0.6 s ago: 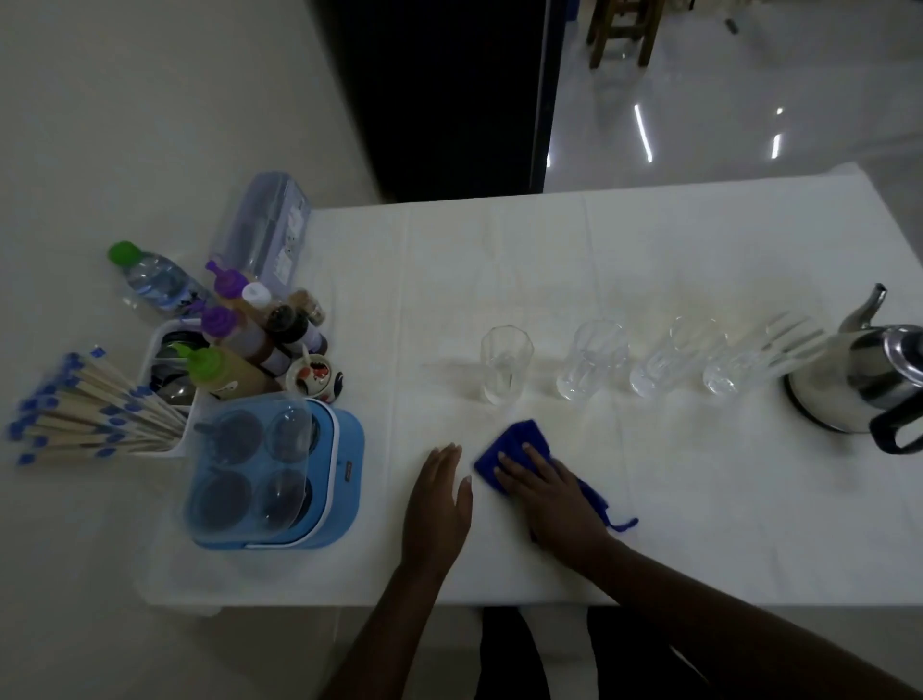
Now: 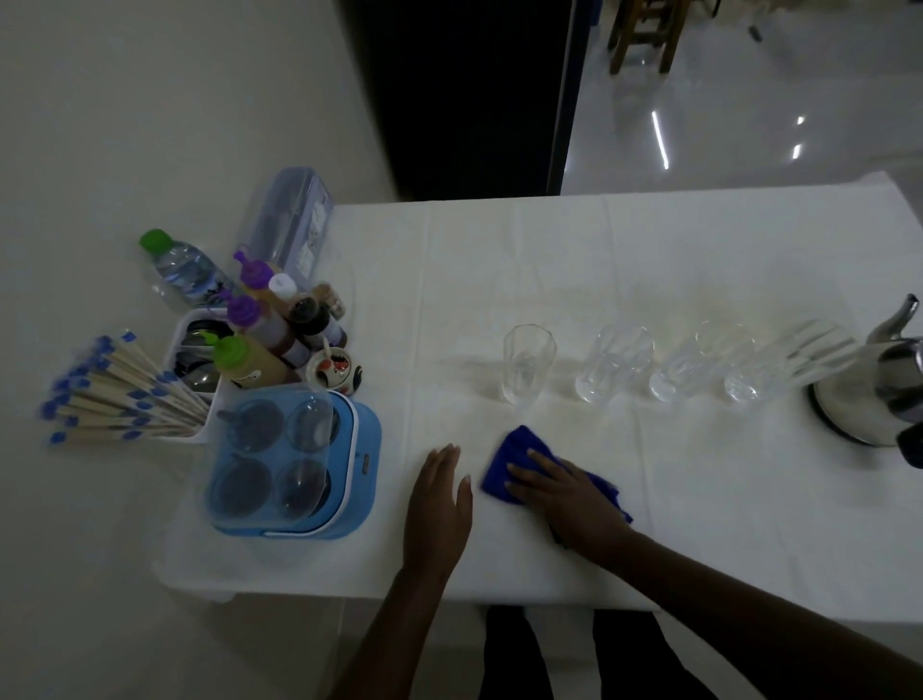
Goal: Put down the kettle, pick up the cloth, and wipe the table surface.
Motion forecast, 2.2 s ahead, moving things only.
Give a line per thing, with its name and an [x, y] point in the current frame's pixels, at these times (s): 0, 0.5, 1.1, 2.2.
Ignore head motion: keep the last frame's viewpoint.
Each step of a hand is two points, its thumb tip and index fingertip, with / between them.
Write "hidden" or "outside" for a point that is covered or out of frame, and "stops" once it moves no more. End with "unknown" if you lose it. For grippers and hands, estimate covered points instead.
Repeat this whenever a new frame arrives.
blue cloth: [539, 472] [570, 452] [638, 451] [766, 472]
left hand: [466, 479]/[455, 448] [489, 479]/[479, 447] [536, 477]/[525, 448] [637, 472]/[633, 441]
right hand: [547, 525]/[509, 478] [569, 495]/[534, 445] [632, 484]/[600, 435] [745, 508]/[727, 447]

